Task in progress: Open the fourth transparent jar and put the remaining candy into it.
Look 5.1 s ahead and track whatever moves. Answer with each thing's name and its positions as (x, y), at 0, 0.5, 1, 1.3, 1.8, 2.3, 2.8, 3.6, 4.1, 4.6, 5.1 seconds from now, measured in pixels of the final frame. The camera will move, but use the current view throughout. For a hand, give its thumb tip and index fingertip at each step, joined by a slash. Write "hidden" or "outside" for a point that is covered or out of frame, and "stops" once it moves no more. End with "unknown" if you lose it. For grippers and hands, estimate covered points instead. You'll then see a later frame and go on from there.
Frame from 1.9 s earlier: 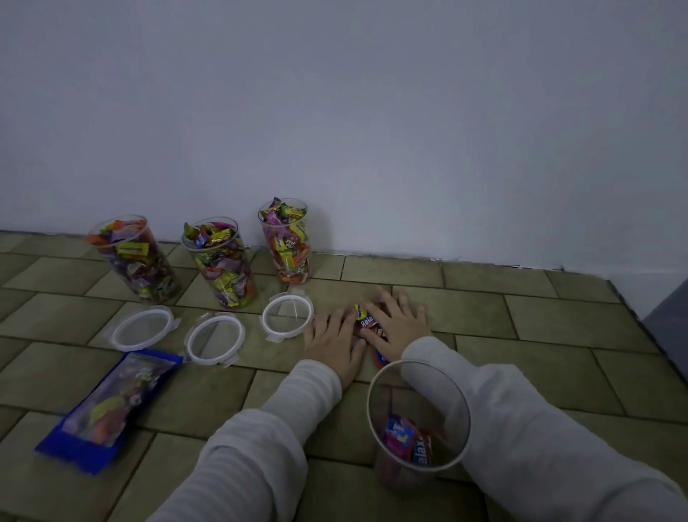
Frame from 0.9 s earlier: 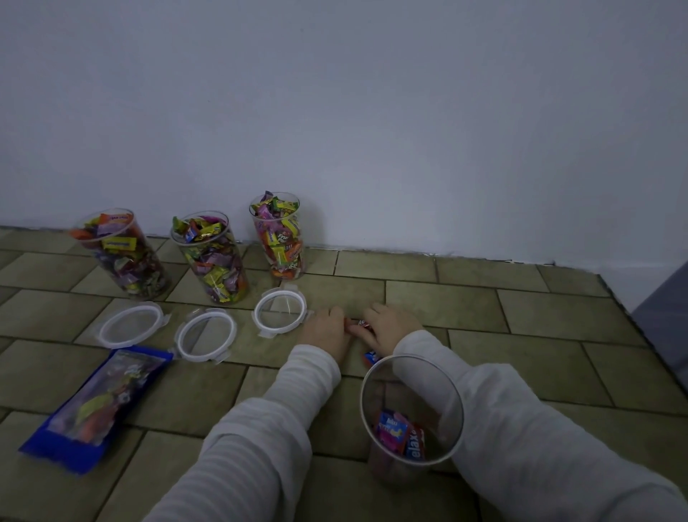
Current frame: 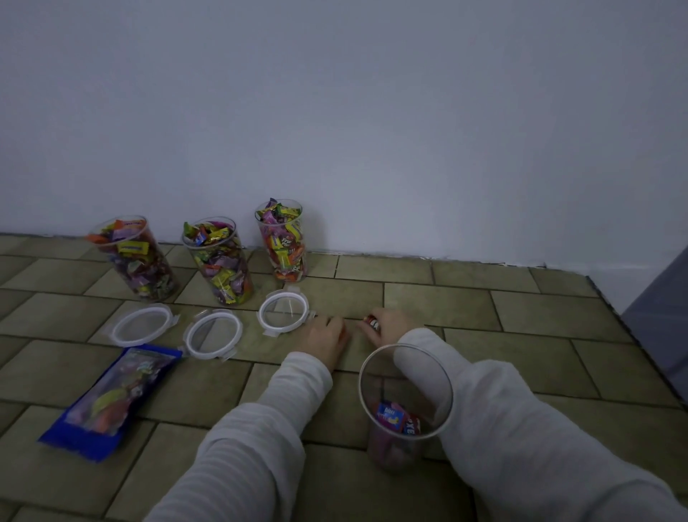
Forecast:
handful of wrapped candies: hidden (326, 317) (377, 312) (375, 324) (388, 353) (377, 371) (396, 434) (396, 434) hidden hidden hidden
handful of wrapped candies: (373, 323) (436, 272) (456, 318) (450, 322) (444, 319) (445, 319) (439, 325) (428, 359) (421, 341) (396, 442) (396, 442)
left hand: (345, 326)/(336, 326) (336, 310)/(331, 303) (416, 303)/(402, 287) (416, 311)/(401, 322) (393, 293)/(402, 326) (381, 300)/(402, 330) (356, 309)/(426, 353) (361, 308)/(420, 355) (360, 306)/(418, 344) (358, 308)/(415, 357) (361, 312)/(412, 350)
right hand: (357, 320)/(372, 322) (417, 248)/(420, 279) (455, 269)/(444, 313) (444, 273)/(432, 321) (438, 270)/(427, 319) (440, 270)/(429, 316) (430, 275)/(423, 312) (417, 318)/(413, 330) (399, 333)/(404, 330) (426, 364)/(394, 339) (403, 362)/(391, 340)

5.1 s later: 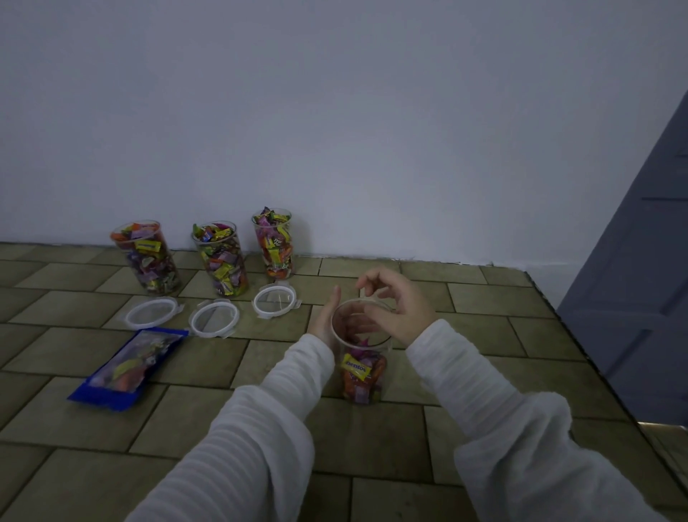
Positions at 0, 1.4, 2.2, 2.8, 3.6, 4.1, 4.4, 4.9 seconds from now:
blue-edged candy pouch: (130, 367) (110, 346) (198, 314) (240, 324) (283, 352) (279, 358) (281, 353) (267, 358)
left hand: (338, 286)/(376, 311) (88, 358)/(100, 354) (214, 299)/(213, 303) (271, 315)/(263, 319) (290, 340)/(284, 349) (285, 339)/(283, 351) (283, 333)/(277, 349) (255, 333)/(255, 343)
right hand: (365, 306)/(356, 291) (153, 354)/(143, 349) (234, 279)/(239, 277) (265, 292)/(264, 311) (291, 321)/(285, 338) (287, 317)/(279, 335) (295, 320)/(285, 332) (287, 335)/(285, 348)

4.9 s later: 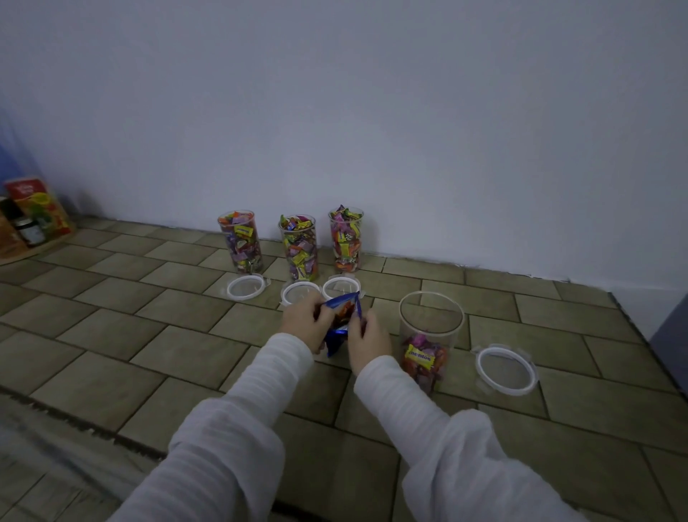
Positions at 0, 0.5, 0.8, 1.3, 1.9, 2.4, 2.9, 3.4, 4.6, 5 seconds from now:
blue-edged candy pouch: (341, 322) (327, 325) (327, 318) (338, 278) (389, 270) (393, 267) (397, 263) (400, 260) (411, 274) (248, 266)
left hand: (328, 307)/(328, 314) (318, 318)/(331, 287) (345, 340)/(336, 278) (312, 279)/(336, 295) (360, 268)/(359, 262) (361, 257)/(360, 248) (365, 246)/(368, 233) (369, 232)/(377, 220) (379, 230)/(369, 250) (204, 252)/(215, 261)
right hand: (354, 313)/(351, 325) (342, 308)/(341, 290) (340, 300)/(335, 292) (361, 256)/(352, 243) (434, 244)/(424, 238) (441, 268)/(436, 265) (447, 288)/(447, 288) (447, 292)/(448, 289) (440, 255)/(450, 238) (289, 283)/(285, 271)

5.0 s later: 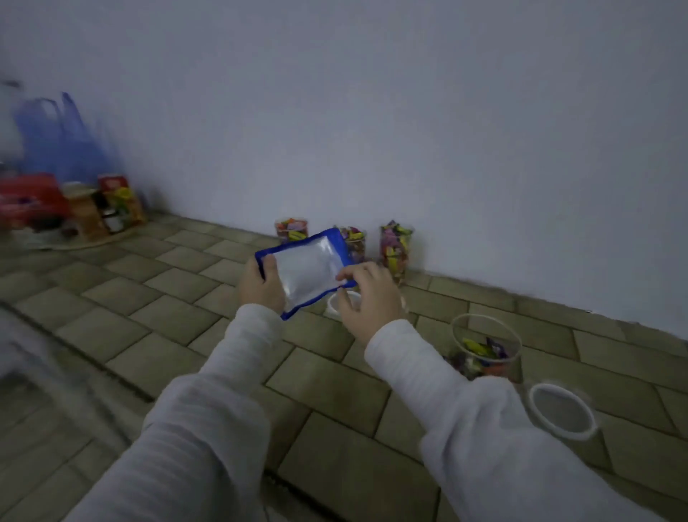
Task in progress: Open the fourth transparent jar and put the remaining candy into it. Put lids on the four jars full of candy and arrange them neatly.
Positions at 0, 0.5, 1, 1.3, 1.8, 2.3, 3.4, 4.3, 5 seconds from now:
blue-edged candy pouch: (306, 271) (71, 385) (93, 505) outside outside outside hidden hidden hidden
round clear jar lid: (561, 410) (561, 410) (561, 410) (561, 410) (561, 410) (561, 410) (561, 410) (562, 414) (551, 349)
left hand: (265, 255)/(273, 263) (20, 395)/(34, 401) outside/(32, 521) outside outside outside (502, 355)/(461, 287) (506, 368)/(474, 312) (505, 369)/(474, 312)
right hand: (341, 291)/(338, 279) (156, 396)/(170, 369) (147, 407)/(163, 376) (149, 408)/(164, 377) (150, 407)/(164, 376) (151, 409)/(164, 378) (515, 286)/(514, 281) (522, 424)/(564, 379) (558, 338)/(557, 325)

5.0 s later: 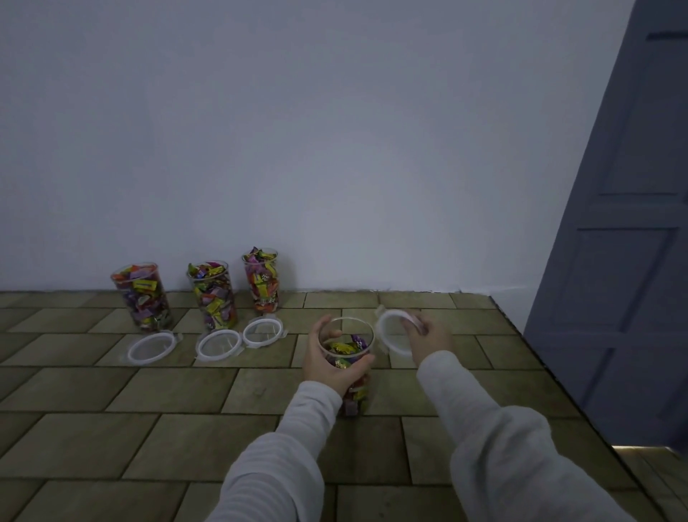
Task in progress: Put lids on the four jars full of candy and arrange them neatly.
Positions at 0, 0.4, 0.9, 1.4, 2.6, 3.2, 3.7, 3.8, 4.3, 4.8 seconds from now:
round clear jar lid: (400, 333) (350, 325) (343, 333) (343, 336) (344, 332) (340, 332) (343, 323) stops
left hand: (373, 361)/(339, 319) (372, 361)/(340, 324) (364, 361)/(342, 330) (365, 367)/(343, 336) (375, 380)/(340, 344) (353, 393)/(330, 345) (353, 395)/(333, 347) (330, 392)/(324, 350) (252, 334)/(255, 332) (264, 337)/(260, 338)
right hand: (408, 322)/(406, 310) (362, 335)/(349, 319) (351, 351)/(335, 332) (346, 358)/(335, 337) (325, 353)/(344, 343) (333, 319)/(327, 318) (333, 307)/(322, 294) (308, 292)/(305, 281) (254, 287)/(264, 277) (245, 277)/(282, 259)

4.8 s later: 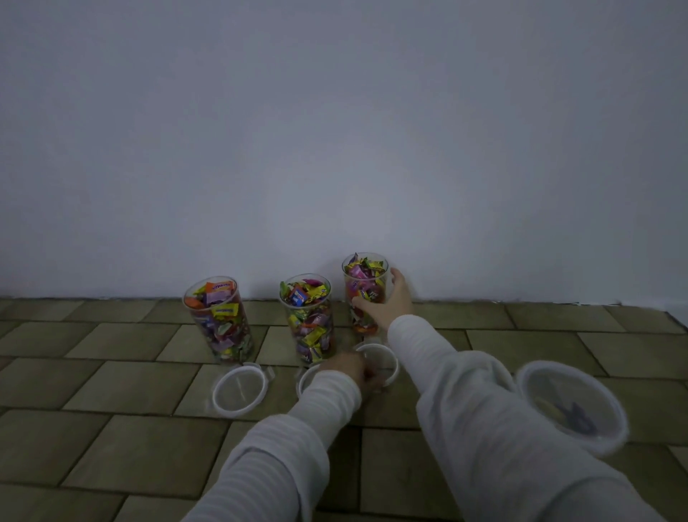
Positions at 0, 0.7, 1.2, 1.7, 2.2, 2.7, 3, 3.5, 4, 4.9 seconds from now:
round clear jar lid: (375, 365) (387, 384) (371, 360) (386, 341) (386, 341) (386, 348) (385, 351) (385, 349) (379, 344) (392, 334)
clear jar full of candy: (365, 294) (382, 316) (391, 356) (385, 381) (386, 382) (384, 385) (383, 387) (383, 388) (381, 383) (390, 372)
left hand: (381, 379)/(370, 375) (386, 406)/(375, 388) (354, 333)/(358, 335) (385, 320)/(373, 324) (379, 319)/(375, 303) (380, 321)/(390, 313) (384, 316)/(383, 315) (418, 353)/(381, 349) (399, 352)/(361, 328) (339, 357)/(339, 338)
right hand: (352, 298)/(391, 269) (360, 327)/(395, 292) (366, 369)/(389, 326) (360, 398)/(378, 352) (356, 406)/(383, 338) (358, 408)/(381, 347) (359, 414)/(379, 351) (361, 409)/(380, 356) (357, 399)/(393, 344) (371, 361)/(447, 306)

